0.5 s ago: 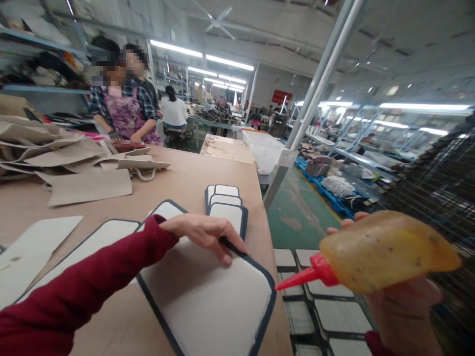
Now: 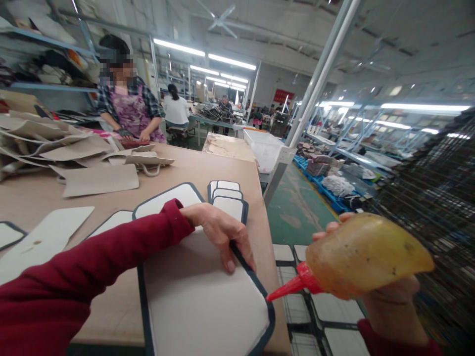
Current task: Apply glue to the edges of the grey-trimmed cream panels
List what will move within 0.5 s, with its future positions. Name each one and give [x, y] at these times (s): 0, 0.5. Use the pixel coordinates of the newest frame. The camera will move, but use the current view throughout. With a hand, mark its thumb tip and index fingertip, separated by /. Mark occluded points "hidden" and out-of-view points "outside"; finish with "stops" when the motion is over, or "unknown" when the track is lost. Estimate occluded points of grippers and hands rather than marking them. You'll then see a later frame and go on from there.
amber glue bottle with red nozzle: [362, 257] [365, 271]
grey-trimmed cream panel: [197, 282] [189, 297]
left hand: [233, 281]/[259, 286] [228, 289]/[257, 294]
right hand: [396, 261]/[351, 215] [402, 273]/[351, 228]

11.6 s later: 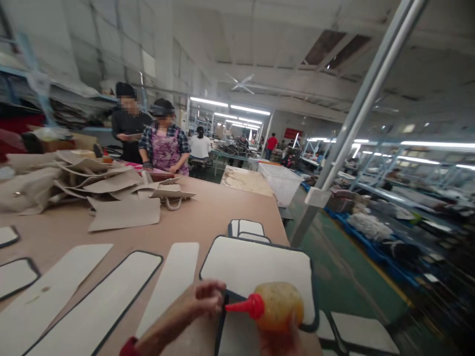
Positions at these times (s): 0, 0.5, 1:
amber glue bottle with red nozzle: [276, 306] [271, 317] [383, 350]
grey-trimmed cream panel: [258, 275] [251, 279] [217, 288]
left hand: [222, 299]/[227, 286] [259, 262]/[268, 248] [233, 259]/[243, 258]
right hand: [295, 312]/[272, 297] [292, 323]/[274, 312] outside/[400, 329]

